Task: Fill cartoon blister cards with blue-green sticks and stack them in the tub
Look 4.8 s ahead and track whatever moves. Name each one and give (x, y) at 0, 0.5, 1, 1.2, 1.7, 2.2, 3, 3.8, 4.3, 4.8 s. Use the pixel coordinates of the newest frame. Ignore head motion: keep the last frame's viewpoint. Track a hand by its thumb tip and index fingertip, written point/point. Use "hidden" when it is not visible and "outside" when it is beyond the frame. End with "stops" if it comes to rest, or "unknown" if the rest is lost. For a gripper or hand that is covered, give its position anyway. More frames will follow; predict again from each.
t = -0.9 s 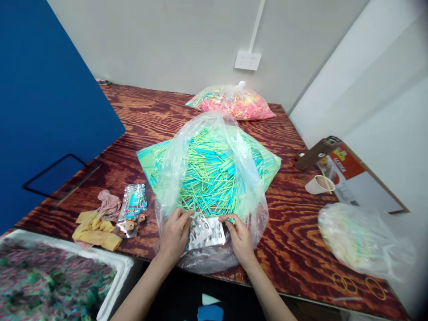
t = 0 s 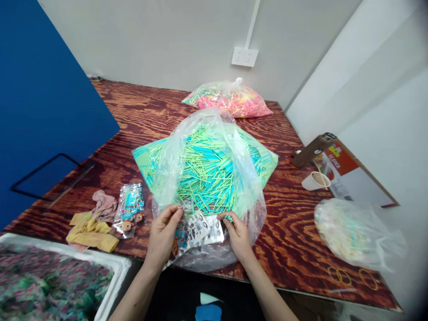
clear cartoon-printed packet: (182, 228) (185, 235) (182, 236) (181, 237) (183, 237) (188, 236) (196, 243) (195, 244) (128, 202) (132, 199)
bunch of blue-green sticks: (229, 218) (230, 218) (233, 206) (225, 200) (224, 193) (225, 205) (204, 218) (200, 233) (130, 198) (131, 198)
left hand: (182, 212)/(183, 211) (186, 218)/(189, 216) (182, 218)/(185, 216) (183, 220)/(186, 218) (186, 220)/(190, 219) (192, 219)/(195, 220) (200, 222)/(202, 220) (200, 224)/(202, 221) (130, 191)/(131, 194) (137, 195)/(131, 189)
right hand: (225, 218)/(220, 220) (225, 218)/(220, 218) (230, 198)/(229, 199) (220, 203)/(218, 208) (222, 196)/(220, 201) (221, 201)/(219, 195) (204, 205)/(200, 209) (200, 223)/(196, 228) (216, 221)/(212, 224) (222, 168)/(218, 172)

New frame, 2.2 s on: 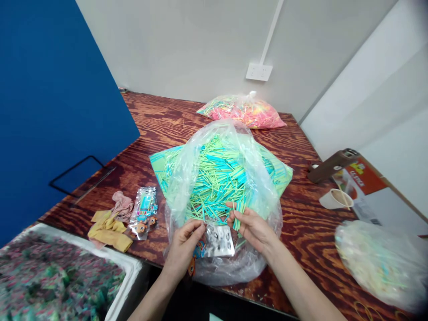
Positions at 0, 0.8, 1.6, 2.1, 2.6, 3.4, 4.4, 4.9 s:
clear cartoon-printed packet: (200, 244) (209, 252) (208, 253) (145, 205) (148, 202) (144, 214) stops
bunch of blue-green sticks: (237, 217) (216, 228) (211, 243) (146, 201) (147, 201) (146, 205) stops
left hand: (204, 227)/(207, 229) (213, 231)/(214, 229) (213, 234)/(215, 231) (148, 194)/(148, 198) (153, 199)/(149, 193) (218, 243)/(223, 237) (218, 244)/(222, 247) (218, 244)/(221, 247)
right hand: (234, 211)/(231, 205) (219, 215)/(214, 218) (214, 232)/(209, 237) (229, 233)/(224, 235) (236, 178)/(232, 182) (246, 219)/(245, 223) (214, 217)/(213, 205) (213, 210)/(212, 211)

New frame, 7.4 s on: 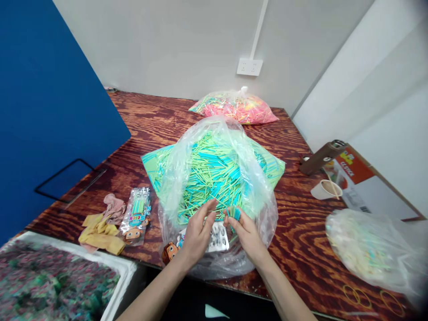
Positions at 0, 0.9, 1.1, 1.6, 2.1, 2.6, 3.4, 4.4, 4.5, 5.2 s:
clear cartoon-printed packet: (180, 243) (196, 237) (195, 237) (188, 237) (200, 235) (195, 238) (205, 248) (201, 250) (195, 256) (142, 203)
bunch of blue-green sticks: (235, 214) (231, 227) (231, 227) (231, 227) (231, 227) (230, 226) (227, 212) (206, 241) (197, 250) (143, 200)
left hand: (214, 214)/(217, 201) (196, 227)/(194, 230) (196, 224)/(195, 233) (186, 220)/(189, 223) (199, 220)/(201, 220) (195, 221)/(196, 223) (209, 227)/(211, 229) (208, 239)/(209, 227) (206, 245)/(209, 234) (147, 198)/(142, 193)
right hand: (227, 218)/(225, 218) (227, 227)/(222, 229) (227, 226)/(222, 228) (227, 226)/(222, 229) (226, 226)/(221, 228) (226, 226)/(221, 228) (229, 201)/(230, 203) (211, 232)/(205, 233) (205, 240)/(196, 238) (229, 216)/(222, 214)

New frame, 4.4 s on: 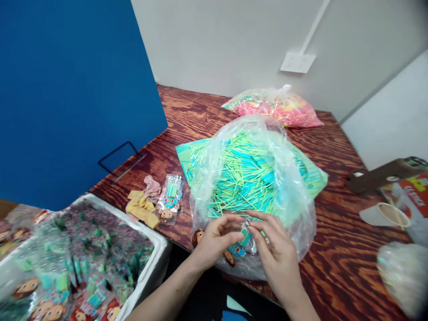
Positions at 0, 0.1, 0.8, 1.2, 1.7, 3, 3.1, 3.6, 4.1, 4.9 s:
clear cartoon-printed packet: (239, 243) (234, 247) (175, 188) (175, 192) (178, 194) stops
clear cartoon-printed packet: (201, 236) (201, 236) (201, 236) (201, 236) (201, 236) (201, 236) (201, 236) (201, 236) (220, 230) (219, 228)
bunch of blue-green sticks: (245, 236) (238, 243) (176, 185) (174, 188) (180, 191) stops
bunch of blue-green sticks: hidden hidden hidden hidden (244, 194) (265, 210) (267, 213) (265, 227) (262, 230) (261, 230)
left hand: (246, 235)/(245, 223) (245, 240)/(246, 231) (181, 184)/(177, 179) (181, 185)/(174, 177) (188, 192)/(186, 184) (244, 179)/(246, 173) (248, 189)/(248, 177) (263, 237)/(272, 215) (230, 227)/(226, 216) (220, 213)/(221, 217)
right hand: (250, 229)/(244, 228) (245, 235)/(236, 231) (260, 219)/(252, 215) (247, 210)/(239, 204) (239, 202)/(240, 202) (258, 212)/(257, 212) (262, 212)/(260, 212) (257, 226)/(251, 219) (257, 227)/(250, 227) (256, 227)/(249, 227)

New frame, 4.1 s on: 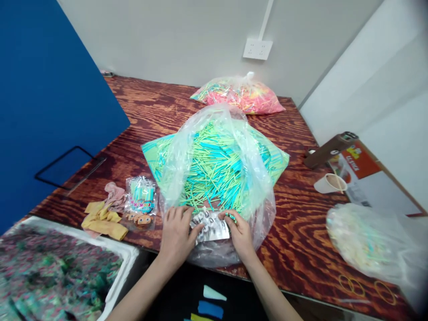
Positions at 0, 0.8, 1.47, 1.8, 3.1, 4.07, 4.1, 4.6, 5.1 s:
clear cartoon-printed packet: (195, 226) (192, 223) (193, 223) (197, 222) (209, 223) (210, 221) (210, 221) (206, 231) (145, 200)
bunch of blue-green sticks: (232, 218) (231, 218) (231, 217) (231, 217) (225, 193) (215, 213) (215, 214) (207, 225) (147, 192)
left hand: (201, 221)/(198, 211) (190, 210)/(192, 213) (190, 206)/(191, 206) (192, 208)/(194, 206) (207, 215)/(210, 214) (211, 210)/(214, 205) (211, 210)/(214, 205) (215, 223)/(220, 218) (141, 185)/(134, 183)
right hand: (227, 216)/(222, 217) (226, 216)/(221, 217) (226, 216)/(221, 216) (226, 216)/(220, 215) (225, 183)/(225, 183) (221, 208)/(216, 203) (222, 207)/(217, 200) (210, 220)/(201, 221) (247, 193)/(245, 190)

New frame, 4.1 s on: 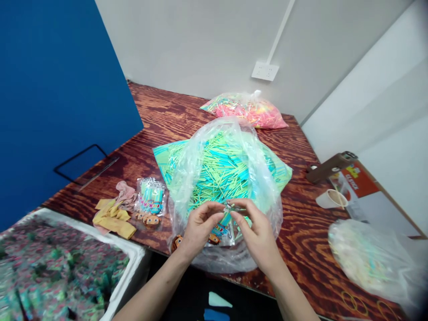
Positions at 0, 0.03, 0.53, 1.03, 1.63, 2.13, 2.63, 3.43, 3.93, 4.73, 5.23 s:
clear cartoon-printed packet: (221, 225) (221, 225) (217, 233) (154, 201) (150, 199) stops
clear cartoon-printed packet: (181, 242) (181, 242) (181, 242) (181, 242) (181, 242) (181, 242) (195, 228) (197, 225) (199, 228) (207, 221) (204, 221)
bunch of blue-green sticks: (226, 217) (226, 218) (219, 227) (157, 193) (151, 191) stops
bunch of blue-green sticks: hidden hidden hidden hidden hidden hidden (239, 195) (241, 213) (237, 223) (238, 233) (239, 233)
left hand: (223, 213)/(225, 209) (223, 213)/(225, 209) (227, 226)/(230, 222) (153, 186)/(146, 183) (189, 200)/(190, 192) (212, 238)/(213, 213) (215, 237)/(220, 216) (229, 217)/(227, 192) (237, 233)/(239, 207) (209, 219)/(207, 207) (204, 206)/(204, 211)
right hand: (233, 211)/(228, 207) (234, 211)/(230, 204) (224, 221)/(216, 222) (255, 201)/(253, 198) (235, 204)/(233, 204) (235, 203)/(235, 205) (237, 199)/(235, 202) (236, 215)/(234, 215) (234, 227)/(228, 220) (234, 232)/(228, 236) (233, 230)/(229, 234)

